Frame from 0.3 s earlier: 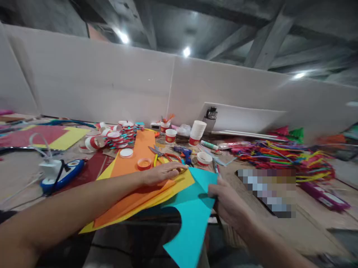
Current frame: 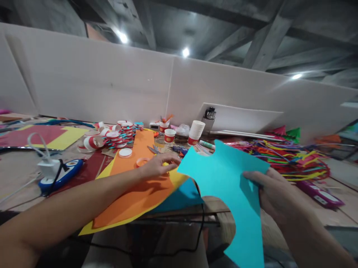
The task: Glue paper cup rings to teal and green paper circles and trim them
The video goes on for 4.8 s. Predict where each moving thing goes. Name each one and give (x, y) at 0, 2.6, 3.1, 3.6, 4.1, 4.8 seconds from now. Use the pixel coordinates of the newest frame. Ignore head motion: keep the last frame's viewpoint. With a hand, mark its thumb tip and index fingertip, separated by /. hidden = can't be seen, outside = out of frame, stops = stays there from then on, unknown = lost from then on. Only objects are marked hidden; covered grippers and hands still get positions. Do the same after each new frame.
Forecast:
teal paper sheet with cut-outs: (232, 186) (118, 131) (142, 165) (149, 155) (150, 178) (149, 184)
red and white paper cup ring: (143, 163) (143, 163) (151, 160) (158, 157) (164, 154) (150, 164)
yellow-handled scissors: (158, 153) (155, 143) (153, 143) (150, 143) stops
left hand: (179, 167)/(182, 165) (118, 122)/(121, 129) (133, 147)/(140, 141) (145, 144)/(148, 141) (156, 158)/(141, 163) (150, 157)/(147, 159)
right hand: (240, 173)/(243, 168) (154, 152)/(156, 147) unknown

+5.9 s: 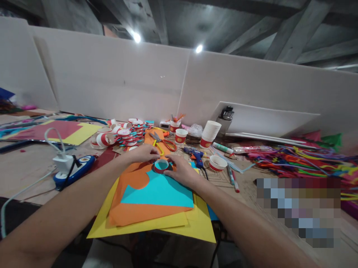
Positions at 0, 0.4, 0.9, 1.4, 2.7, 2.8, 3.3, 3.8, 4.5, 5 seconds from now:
teal paper sheet with cut-outs: (161, 190) (160, 190) (161, 189) (161, 190) (161, 192) (160, 190) (173, 180) (172, 177) (174, 179) (170, 173)
red and white paper cup ring: (162, 166) (162, 166) (163, 166) (160, 156) (160, 156) (160, 156) (160, 156) (160, 156) (153, 161) (151, 167)
left hand: (161, 157)/(157, 162) (162, 158)/(157, 162) (162, 158)/(157, 161) (159, 159)/(158, 160) (157, 161)/(156, 162) (156, 160)/(155, 160) (149, 166)/(145, 167) (147, 169)/(139, 170) (153, 155)/(155, 158) (148, 163)/(151, 162)
right hand: (163, 172)/(164, 158) (162, 171)/(163, 157) (167, 166)/(168, 153) (173, 172)/(175, 167) (172, 186)/(179, 170) (172, 182)/(178, 169) (176, 160)/(172, 150) (168, 158)/(166, 149) (153, 178)/(153, 155) (174, 176)/(180, 163)

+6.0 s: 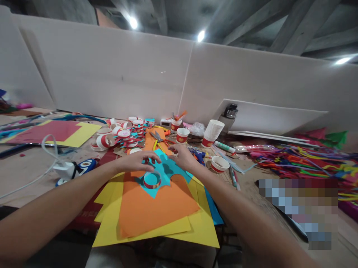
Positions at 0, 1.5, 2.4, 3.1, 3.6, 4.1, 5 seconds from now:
teal paper sheet with cut-outs: (166, 170) (163, 168) (163, 160) stops
red and white paper cup ring: (152, 180) (158, 183) (162, 171) (160, 174) stops
left hand: (155, 171)/(160, 164) (158, 204)/(169, 178) (163, 182)/(167, 162) (160, 169)/(162, 164) (158, 183)/(163, 166) (157, 162)/(160, 164) (157, 178)/(162, 167)
right hand: (169, 157)/(168, 150) (162, 150)/(163, 149) (173, 163)/(169, 161) (172, 171)/(168, 170) (171, 170)/(168, 167) (165, 176)/(164, 171) (166, 174)/(165, 172)

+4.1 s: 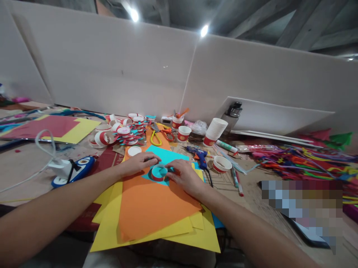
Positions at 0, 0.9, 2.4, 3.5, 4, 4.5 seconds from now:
blue hot glue gun: (200, 155) (200, 155) (200, 155) (199, 153) (203, 142) (203, 141)
cut-down red and white paper cup: (222, 165) (222, 165) (222, 165) (222, 165) (228, 158) (231, 150)
left hand: (158, 161)/(161, 163) (157, 178)/(162, 166) stops
right hand: (165, 175)/(164, 170) (167, 174)/(166, 171) (172, 166)/(170, 165) (200, 157)/(202, 159) (203, 151)/(206, 147) (200, 149)/(202, 148)

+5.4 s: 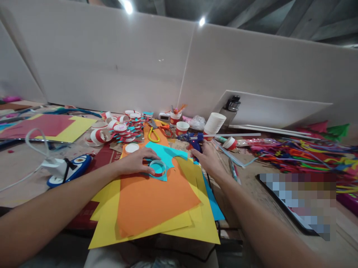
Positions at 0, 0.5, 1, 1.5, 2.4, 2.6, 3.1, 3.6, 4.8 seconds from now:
blue hot glue gun: (195, 141) (188, 143) (186, 144) (181, 153) (169, 161) stops
right hand: (192, 149)/(194, 148) (186, 154)/(186, 146) (185, 156)/(184, 149) (183, 163)/(179, 153) (171, 171)/(171, 168) (170, 170)/(170, 168) (171, 169)/(172, 167) (168, 170)/(167, 166) (170, 170)/(170, 167)

